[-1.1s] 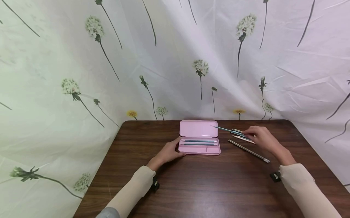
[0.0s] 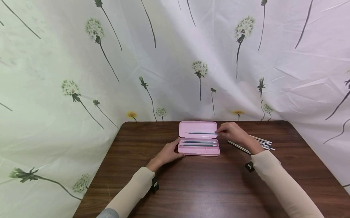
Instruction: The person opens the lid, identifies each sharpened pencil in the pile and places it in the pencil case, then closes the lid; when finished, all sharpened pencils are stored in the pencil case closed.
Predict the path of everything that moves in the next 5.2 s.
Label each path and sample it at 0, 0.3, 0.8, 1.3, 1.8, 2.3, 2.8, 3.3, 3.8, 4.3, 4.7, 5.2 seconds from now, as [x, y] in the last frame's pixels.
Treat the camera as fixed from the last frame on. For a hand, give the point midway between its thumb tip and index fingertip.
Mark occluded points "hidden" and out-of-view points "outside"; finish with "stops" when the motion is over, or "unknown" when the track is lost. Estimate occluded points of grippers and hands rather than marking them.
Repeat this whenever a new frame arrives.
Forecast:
teal pencil: [201, 133] [198, 138] [197, 142] stops
right hand: [210, 134] [207, 137] [203, 141] [202, 144] [202, 143] [209, 137] [227, 133] [247, 136] [256, 143] [256, 148] [257, 148] [258, 150]

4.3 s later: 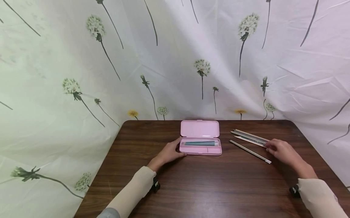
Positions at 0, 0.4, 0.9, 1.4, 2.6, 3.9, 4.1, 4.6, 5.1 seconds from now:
cream pencil: [252, 142] [252, 141] [253, 143] [253, 144] [245, 139] [204, 134] [202, 136] [199, 139] [199, 140]
right hand: [258, 148] [259, 148] [261, 149] [260, 150] [251, 143] [213, 134] [211, 136] [206, 138] [205, 140]

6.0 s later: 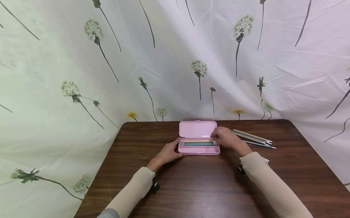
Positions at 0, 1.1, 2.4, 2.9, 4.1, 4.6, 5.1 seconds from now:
teal pencil: [258, 144] [258, 144] [253, 143] [252, 144] [237, 132] [219, 127] [204, 130]
right hand: [205, 138] [244, 136] [262, 149] [259, 151] [245, 136] [227, 129] [211, 132]

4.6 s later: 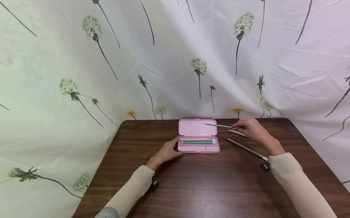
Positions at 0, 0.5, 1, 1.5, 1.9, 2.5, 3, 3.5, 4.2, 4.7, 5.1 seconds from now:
teal pencil: [219, 125] [203, 129] [197, 135] [196, 138] stops
right hand: [227, 128] [211, 130] [204, 134] [201, 137] [201, 139] [204, 135] [223, 128] [244, 131] [250, 139] stops

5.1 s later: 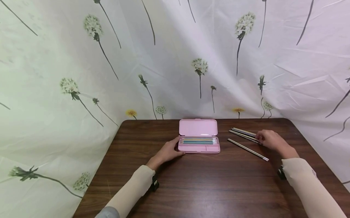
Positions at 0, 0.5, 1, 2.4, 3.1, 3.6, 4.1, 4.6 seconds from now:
yellow pencil: [247, 135] [247, 135] [246, 134] [211, 123] [198, 128] [197, 135] [197, 139] [198, 139]
right hand: [251, 140] [251, 140] [250, 139] [218, 125] [204, 128] [204, 134] [202, 141] [202, 137]

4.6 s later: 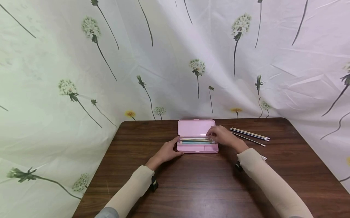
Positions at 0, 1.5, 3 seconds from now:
right hand: [201, 137] [192, 120] [185, 149]

